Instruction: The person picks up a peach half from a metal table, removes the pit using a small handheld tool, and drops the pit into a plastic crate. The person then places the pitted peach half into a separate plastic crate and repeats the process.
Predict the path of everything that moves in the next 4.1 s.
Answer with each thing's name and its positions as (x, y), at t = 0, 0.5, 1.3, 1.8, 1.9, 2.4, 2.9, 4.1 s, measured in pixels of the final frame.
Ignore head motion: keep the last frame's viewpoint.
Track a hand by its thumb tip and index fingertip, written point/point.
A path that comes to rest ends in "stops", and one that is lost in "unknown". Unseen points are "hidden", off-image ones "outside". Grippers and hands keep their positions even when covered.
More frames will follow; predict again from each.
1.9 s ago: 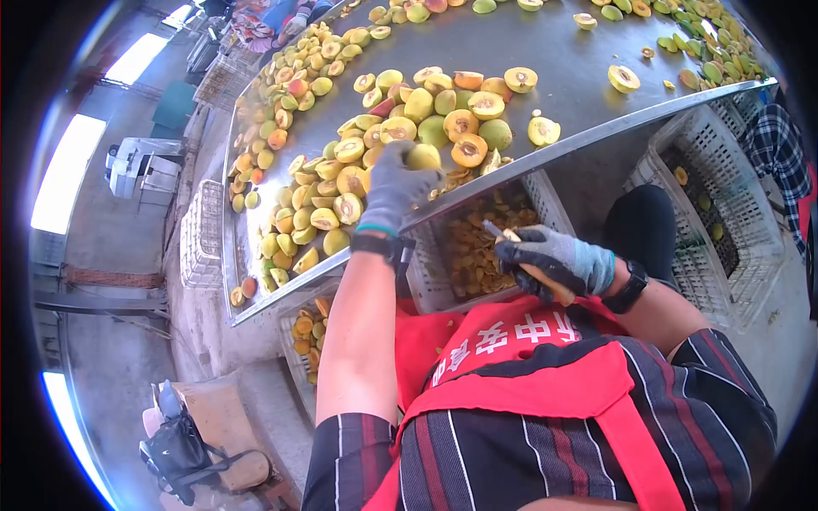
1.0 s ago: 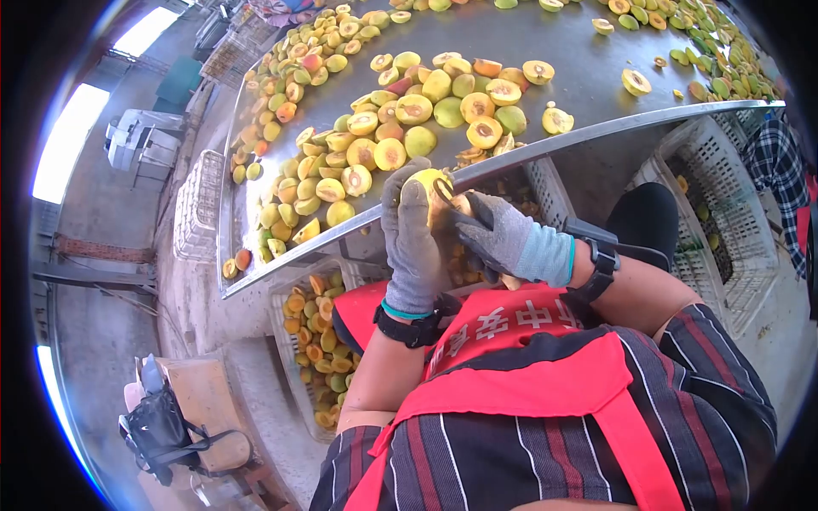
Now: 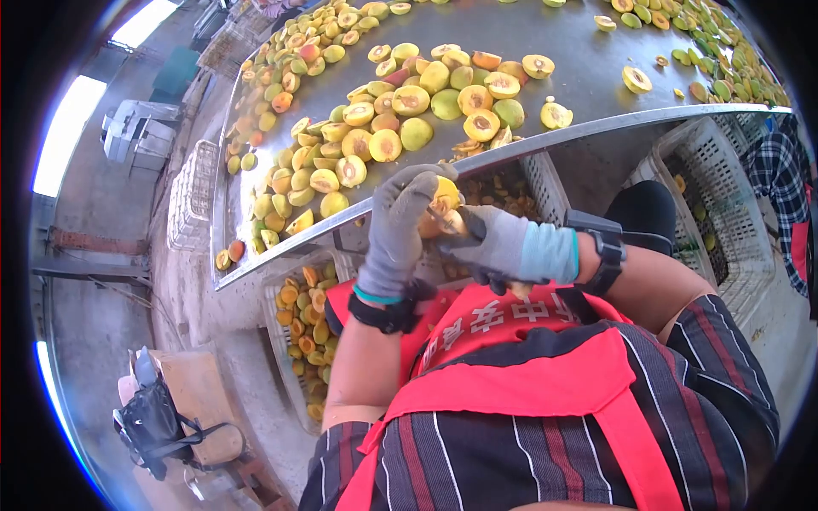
wooden-handled pitting tool: (476, 243) (485, 264) (475, 285) (505, 231) (500, 229) (473, 216) (457, 222) (503, 214)
yellow peach half: (438, 202) (441, 217) (405, 211) hidden hidden hidden hidden hidden
yellow-orange peach half: (386, 146) (386, 146) (386, 146) (386, 146) (386, 146) (407, 174) (419, 199) (427, 179)
peach pit: hidden hidden (440, 230) (471, 199) (470, 197) (442, 169) hidden hidden
left hand: (431, 180)/(450, 178) (426, 185)/(463, 191) (360, 204)/(405, 186) (333, 191)/(308, 181) (378, 157)/(352, 144) (410, 177)/(414, 157) (388, 186)/(417, 171) (390, 167)/(427, 153)
right hand: (442, 253)/(447, 253) (444, 260)/(460, 281) (453, 260)/(461, 289) (482, 218)/(470, 220) (474, 205)/(487, 236) (450, 198)/(457, 228) (438, 223)/(450, 226) (487, 181)/(497, 223)

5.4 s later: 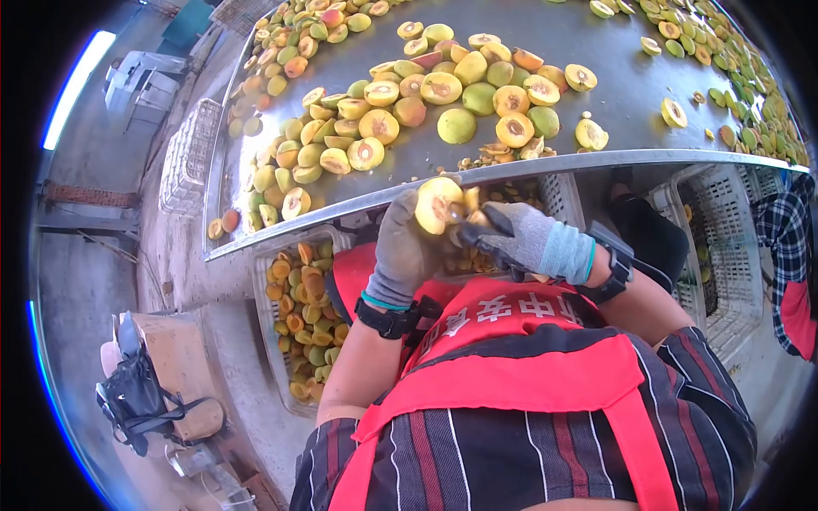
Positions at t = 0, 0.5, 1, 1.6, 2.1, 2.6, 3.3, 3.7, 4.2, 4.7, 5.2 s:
wooden-handled pitting tool: (492, 238) (489, 243) (494, 249) (527, 256) (563, 246) (567, 240) (487, 228) (498, 248) (528, 240) (561, 243) (537, 233)
yellow peach half: (438, 206) (456, 206) (469, 208) (484, 203) hidden hidden hidden hidden hidden hidden hidden
yellow-green peach half: (456, 125) (456, 125) (456, 125) (456, 125) (456, 125) (435, 113) (446, 197) (460, 214) (477, 187) (306, 296) hidden
pale yellow-green peach half: (366, 153) (366, 153) (366, 153) (366, 153) (366, 153) (366, 153) (366, 153) (366, 153) (366, 153) (366, 153) (390, 145)
peach pit: (440, 207) hidden hidden (484, 214) hidden hidden hidden hidden hidden hidden hidden
left hand: (408, 189)/(451, 182) (434, 185)/(464, 182) (467, 186)/(481, 183) (457, 166)/(500, 174) (365, 198)/(341, 164) (442, 104)/(440, 91) (417, 174)/(453, 168) (462, 195)/(476, 193) (446, 157)/(488, 159) (299, 244)/(284, 231) (412, 161)/(400, 136)
right hand: (468, 238)/(479, 237) (461, 246)/(467, 234) (464, 259)/(471, 254) (501, 230)/(508, 261) (537, 236)/(541, 256) (547, 225)/(543, 242) (461, 225)/(454, 202) (468, 261)/(478, 265) (503, 205)/(507, 236) (546, 220)/(550, 254) (519, 215)/(515, 242)

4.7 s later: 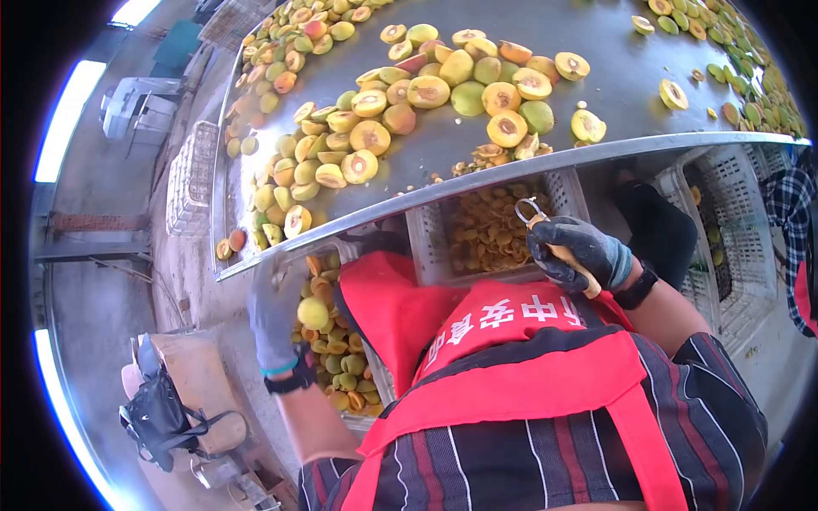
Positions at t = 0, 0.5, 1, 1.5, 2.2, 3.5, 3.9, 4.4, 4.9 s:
wooden-handled pitting tool: (559, 249) (531, 242) (492, 209) (484, 240) (489, 266) (485, 272) (491, 275) (492, 276) (477, 278)
pale yellow-green peach half: (359, 166) (379, 159) (446, 232) (440, 222) (455, 228) (452, 257) (449, 245) (451, 229) (435, 218)
left hand: (299, 266)/(285, 253) (402, 173)/(389, 148) (412, 206)/(473, 210) (414, 205)/(438, 181) (437, 196)/(454, 190) (464, 211)/(472, 211) (456, 217)/(476, 212) (431, 203)/(470, 193) (408, 192)/(457, 176)
right hand: (541, 226)/(547, 261) (510, 226)/(510, 252) (457, 224)/(471, 190) (459, 257)/(463, 229) (457, 279)/(453, 254) (451, 276)/(452, 262) (460, 293)/(474, 296) (462, 278)/(479, 293) (457, 291)/(465, 296)

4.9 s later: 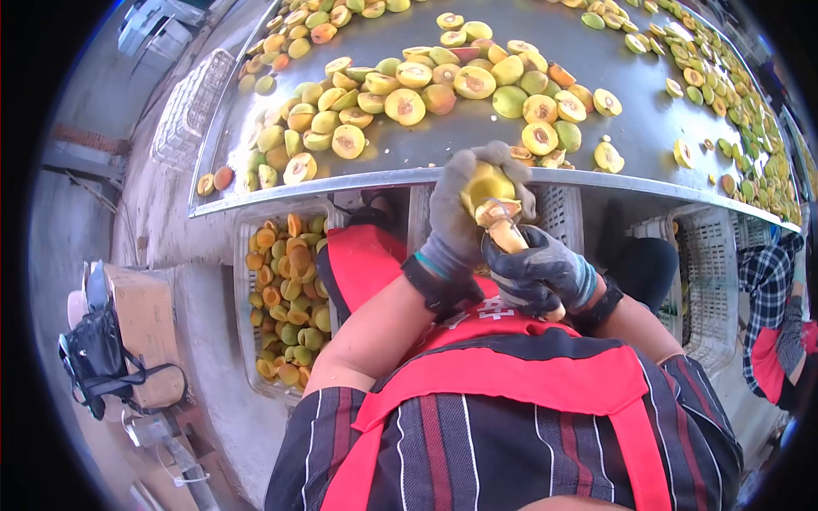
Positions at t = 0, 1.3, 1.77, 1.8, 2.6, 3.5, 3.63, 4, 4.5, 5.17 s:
wooden-handled pitting tool: (520, 255) (533, 203) (525, 214) (521, 214) (501, 256) (558, 251) (565, 263) (550, 243) (527, 246) (526, 260)
yellow peach half: (349, 141) (459, 190) (478, 195) (476, 195) (479, 196) (401, 199) (311, 244) hidden hidden hidden
yellow peach half: (300, 170) (300, 170) (300, 170) (300, 170) (300, 170) (300, 170) (300, 170) (302, 163) (470, 209) (459, 212)
peach pit: hidden hidden (483, 194) (482, 194) hidden (540, 205) (541, 228) (527, 215) (505, 203) (506, 206)
left hand: (471, 157)/(513, 160) (459, 192)/(466, 163) (469, 194)/(493, 170) (466, 190)/(491, 168) (463, 170)/(484, 169) (366, 175)/(412, 163) (316, 230)/(319, 223) (314, 167)/(295, 158) (451, 210)/(474, 175) (444, 202)/(467, 188)
right hand: (500, 264)/(501, 272) (503, 190)/(506, 186) (497, 211)/(511, 188) (496, 215)/(512, 190) (469, 263)/(467, 249) (545, 247)/(541, 260) (542, 258)/(543, 265) (525, 241)/(539, 239) (501, 242)/(493, 243) (511, 234)/(509, 257)

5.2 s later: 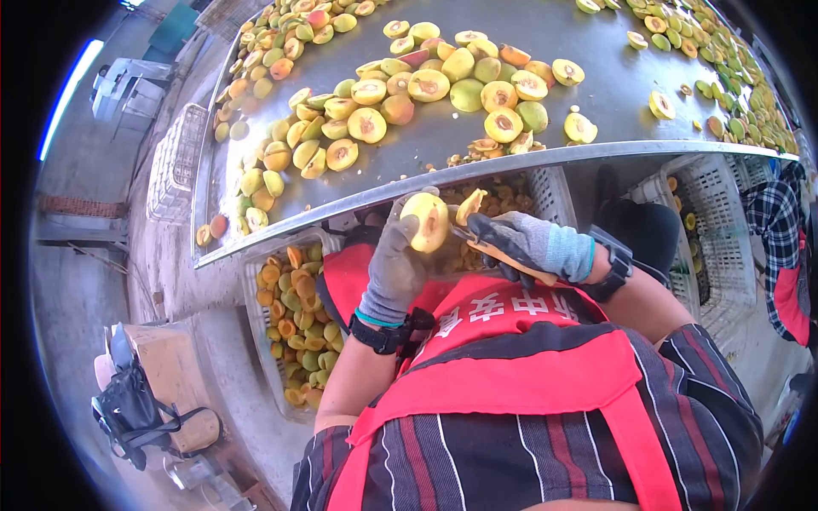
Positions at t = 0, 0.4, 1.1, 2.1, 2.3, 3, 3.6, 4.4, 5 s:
wooden-handled pitting tool: (502, 254) (486, 235) (479, 244) (496, 258) (509, 241) (520, 247) (479, 219) (480, 248) (500, 254)
yellow peach half: (424, 221) (430, 217) (432, 199) (452, 205) (429, 203) hidden hidden hidden hidden
yellow peach half: (341, 155) (341, 155) (341, 155) (341, 155) (341, 155) (340, 144) (434, 201) (442, 209) (458, 206)
peach pit: (431, 224) (435, 221) hidden (457, 218) (476, 193) hidden hidden hidden hidden
left hand: (406, 216)/(430, 195) (410, 211)/(438, 181) (427, 184)/(438, 165) (427, 182)/(462, 168) (390, 180)/(434, 161) (355, 159)/(339, 133) (418, 185)/(440, 171) (424, 179)/(450, 190) (439, 172)/(472, 187)
right hand: (479, 232)/(486, 254) (458, 238)/(464, 239) (448, 252)/(446, 231) (458, 258)/(475, 275) (484, 237)/(499, 264) (507, 207)/(507, 254) (468, 192)/(447, 197) (456, 248)/(469, 228) (471, 268)/(471, 276)

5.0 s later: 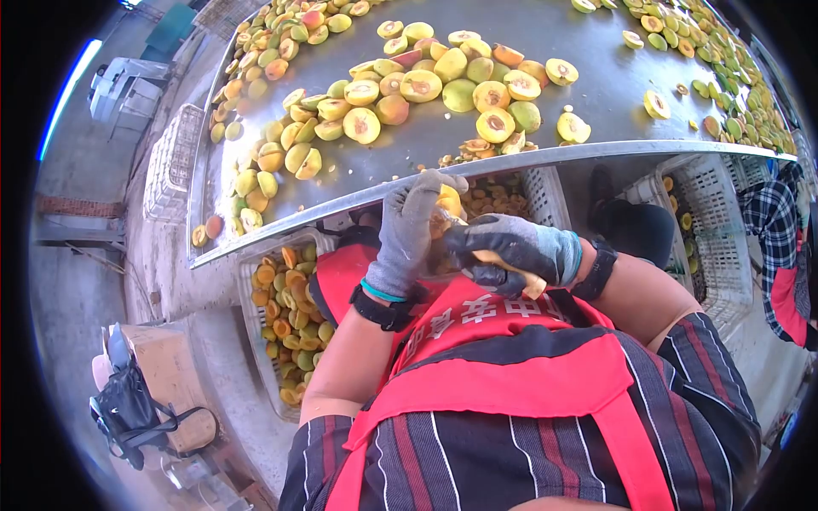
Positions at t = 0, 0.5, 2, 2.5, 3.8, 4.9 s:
wooden-handled pitting tool: (488, 255) (500, 243) (474, 240) (469, 233) (472, 273) (472, 249)
yellow peach half: (309, 164) (309, 164) (422, 208) (417, 222) (415, 227) (425, 201)
left hand: (427, 173)/(461, 188) (412, 168)/(460, 166) (450, 226)/(422, 167) (380, 204)/(429, 191) (447, 234)/(450, 221) (416, 190)/(428, 166)
right hand: (458, 270)/(459, 277) (482, 212)/(491, 246) (454, 219)/(442, 214) (454, 252)/(460, 224) (447, 285)/(447, 272) (442, 262)/(449, 258)

